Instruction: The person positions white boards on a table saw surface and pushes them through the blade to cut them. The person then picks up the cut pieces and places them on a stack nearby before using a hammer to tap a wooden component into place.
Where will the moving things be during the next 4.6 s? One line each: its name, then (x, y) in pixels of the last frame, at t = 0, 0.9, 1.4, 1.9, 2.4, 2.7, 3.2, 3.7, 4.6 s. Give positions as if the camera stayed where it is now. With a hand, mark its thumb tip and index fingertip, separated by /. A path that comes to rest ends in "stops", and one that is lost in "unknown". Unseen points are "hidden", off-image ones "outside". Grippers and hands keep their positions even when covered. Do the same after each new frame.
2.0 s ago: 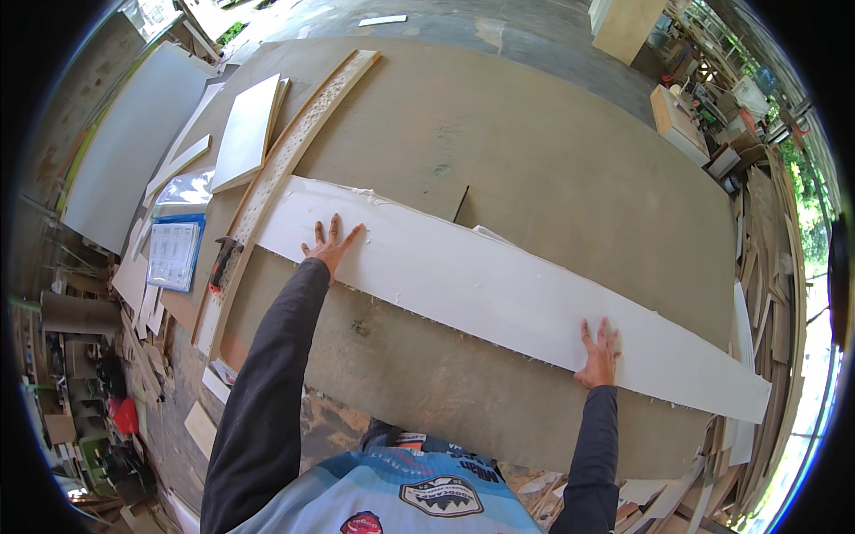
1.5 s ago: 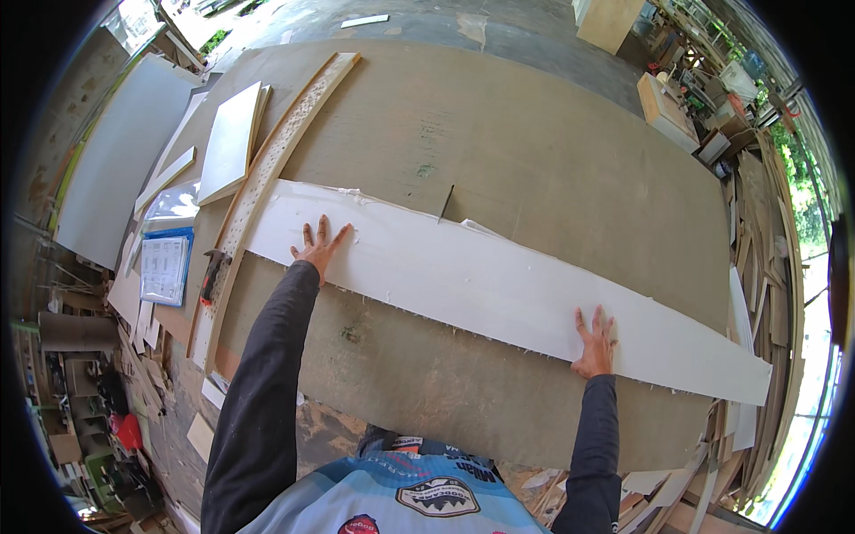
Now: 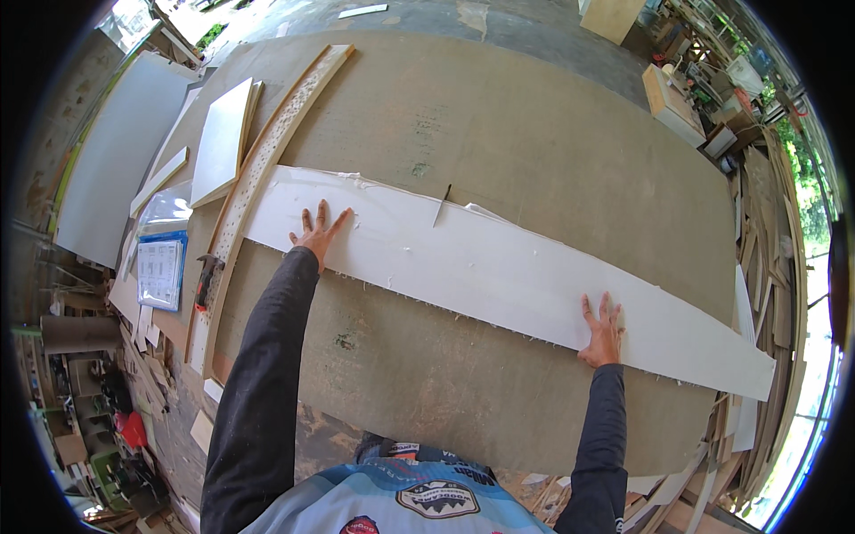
long white laminated board: (488, 271) (489, 263) (490, 255) (490, 249) (490, 244) (491, 239) (495, 234) (498, 232) (498, 224)
left hand: (312, 266)/(348, 211) (316, 261)/(351, 204) (316, 256)/(353, 200) (317, 248)/(355, 194) (319, 242)/(357, 190) (318, 239)/(358, 188) (321, 238)/(359, 185) (321, 232)/(360, 182) (324, 227)/(363, 176)

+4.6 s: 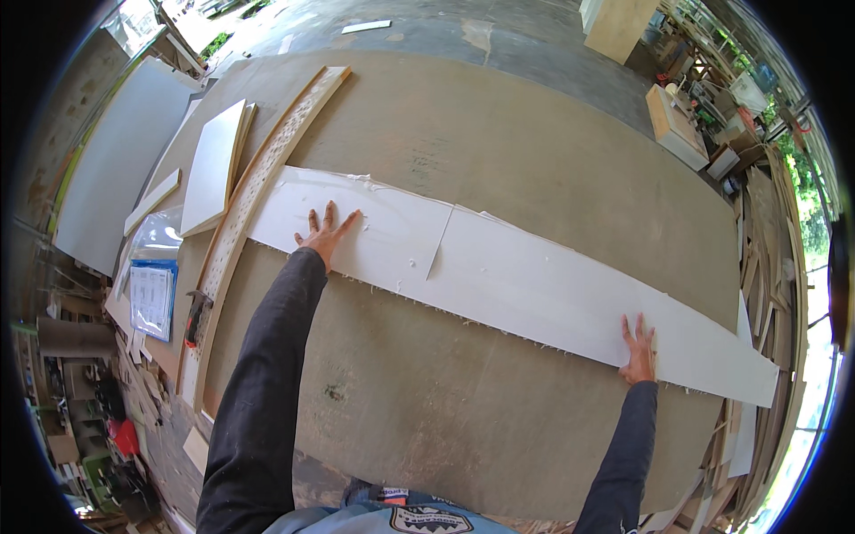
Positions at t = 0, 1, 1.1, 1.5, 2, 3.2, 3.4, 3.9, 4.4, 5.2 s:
long white laminated board: (497, 274) (495, 266) (497, 267) (585, 287) (599, 273) (636, 240) stops
short white board piece: hidden hidden hidden hidden (359, 216) (357, 212) (352, 210) (362, 183) (370, 167) (344, 170)
right hand: (627, 373)/(623, 317) (630, 364)/(625, 309) (630, 365)/(625, 309) (631, 361)/(626, 307) (632, 349)/(632, 296) (374, 261)/(383, 239) (383, 260)/(393, 239) (399, 231)/(410, 216) (395, 213)/(404, 201) (473, 126)/(481, 132)

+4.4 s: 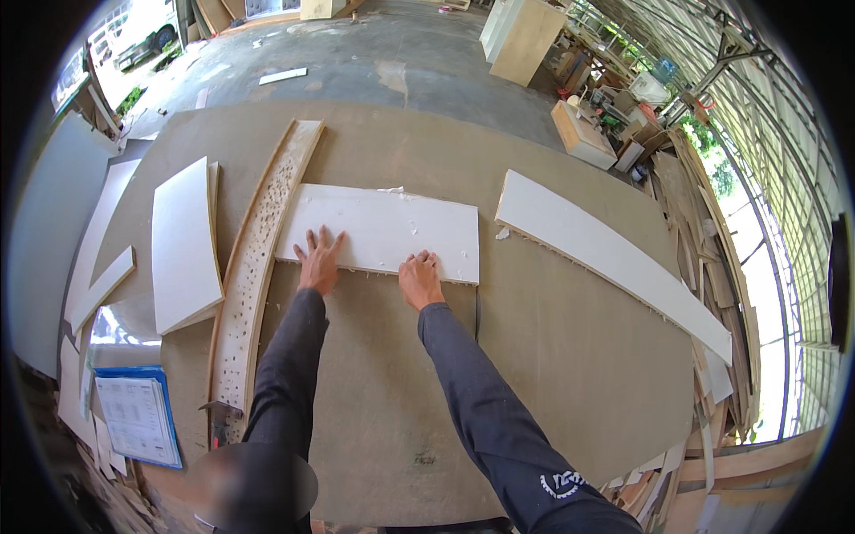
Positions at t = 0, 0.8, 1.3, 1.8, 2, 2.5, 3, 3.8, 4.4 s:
long white laminated board: (617, 252) (617, 252) (617, 252) (617, 252) (617, 252) (617, 252) (617, 252) (623, 270) (624, 296)
short white board piece: (382, 232) (362, 238) (386, 228) (309, 200) (244, 198) (183, 227) (187, 221) stops
left hand: (324, 270)/(340, 236) (323, 357)/(320, 334) (335, 358)/(328, 335) (332, 353)/(324, 334) (329, 354)/(323, 333) (314, 355)/(313, 340) (308, 365)/(306, 352) (547, 404)/(547, 389) (535, 399)/(528, 385)
right hand: (406, 275)/(411, 262) (464, 183)/(467, 187) (500, 200)/(496, 202) (485, 131)/(474, 126) (337, 203)/(329, 198) (197, 280)/(201, 285) (486, 390)/(474, 386) (596, 244)/(608, 234) (624, 282)/(628, 272)

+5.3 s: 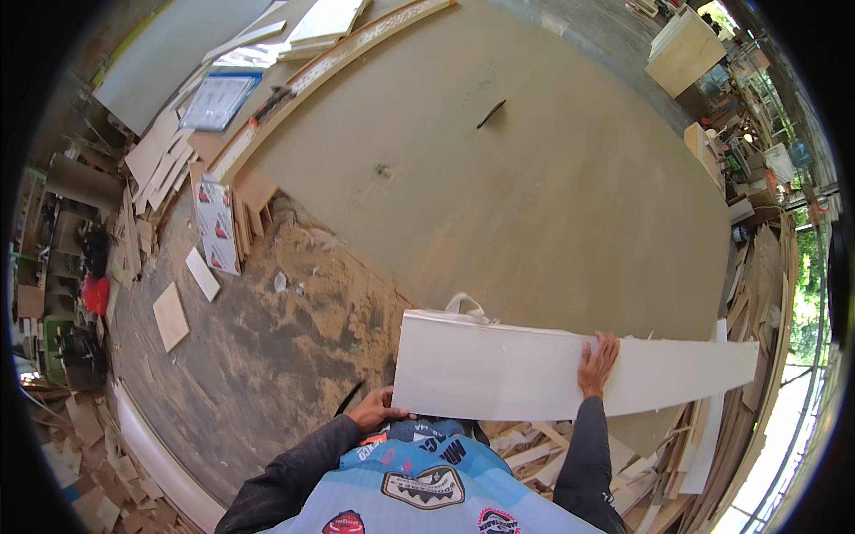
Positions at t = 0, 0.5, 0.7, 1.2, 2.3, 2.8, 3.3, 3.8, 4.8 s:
long white laminated board: (561, 374) (534, 396) (542, 401) (548, 394) (533, 397) (536, 397) (532, 401) (527, 402) (539, 395)
clear protective film strip: (464, 307) (464, 307) (458, 312) (444, 325) (397, 323) (393, 322) (416, 336) (416, 344) (487, 398)
left hand: (407, 414)/(413, 399) (374, 382)/(376, 375) (425, 332)/(424, 321) (439, 341)/(438, 343) (391, 332)/(391, 338) (384, 327)/(397, 338) (394, 338)/(387, 343) (395, 352)/(387, 351) (473, 446)/(476, 439)
right hand: (586, 343)/(600, 335) (526, 365)/(545, 353) (507, 375)/(527, 363) (505, 376)/(523, 366) (507, 373)/(526, 362) (506, 376)/(526, 365) (507, 376)/(527, 366) (508, 377)/(526, 367) (481, 421)/(495, 410)

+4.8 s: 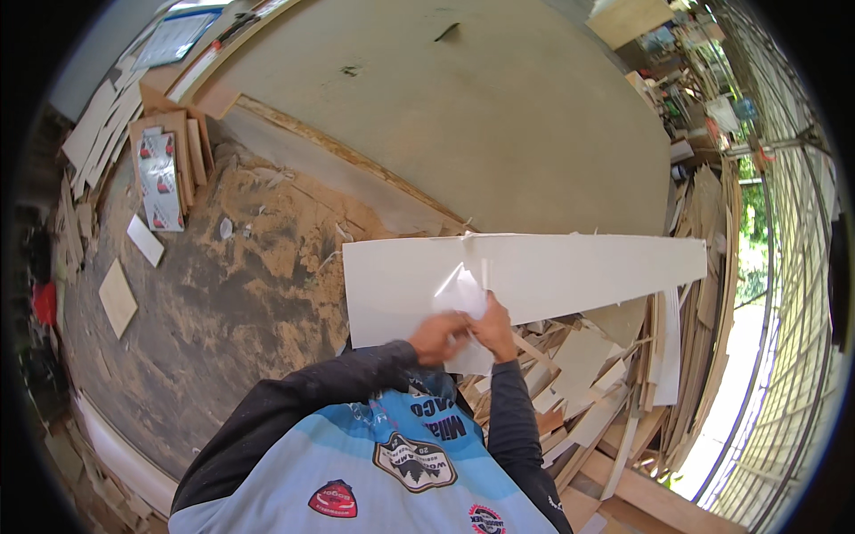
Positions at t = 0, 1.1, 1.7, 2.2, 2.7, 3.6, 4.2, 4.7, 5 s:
long white laminated board: (514, 278) (510, 283) (477, 242) (444, 178) (407, 177) (403, 149) (409, 127) (433, 117) (431, 112)
clear protective film strip: (460, 294) hidden (488, 347) (488, 347) hidden hidden hidden hidden hidden
left hand: (461, 335)/(462, 327) (370, 331)/(369, 325) (277, 261)/(279, 280) (221, 149)/(225, 155) (220, 110)/(207, 113) (234, 121)/(262, 72) (251, 100)/(279, 56) (265, 85)/(290, 45) (289, 99)/(336, 61)
right hand: (463, 308)/(474, 298) (547, 347)/(537, 349) (587, 296)/(574, 288) (532, 259)/(528, 257) (451, 250)/(453, 250) (442, 221)/(452, 222) (452, 192)/(453, 194) (453, 176)/(451, 178) (467, 195)/(482, 182)

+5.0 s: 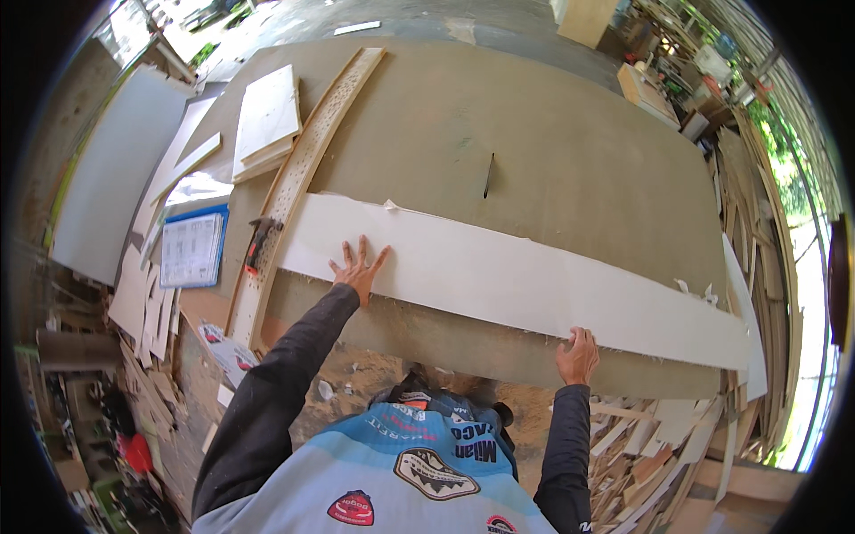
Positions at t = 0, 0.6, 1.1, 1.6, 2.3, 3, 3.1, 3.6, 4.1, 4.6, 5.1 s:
long white laminated board: (508, 280) (513, 283) (512, 260) (511, 254) (521, 250) (519, 252) (521, 248) (526, 244) (523, 241) (521, 233) (521, 228)
left hand: (358, 300)/(386, 245) (356, 298)/(381, 235) (359, 274)/(387, 216) (360, 270)/(387, 211) (359, 264)/(386, 206) (357, 259)/(385, 203) (358, 260)/(384, 203) (356, 254)/(384, 200) (355, 251)/(385, 197) (359, 245)/(388, 191) (360, 239)/(389, 186)
right hand: (562, 350)/(571, 330) (573, 344)/(567, 298) (578, 323)/(569, 278) (578, 316)/(569, 271) (577, 311)/(568, 267) unknown

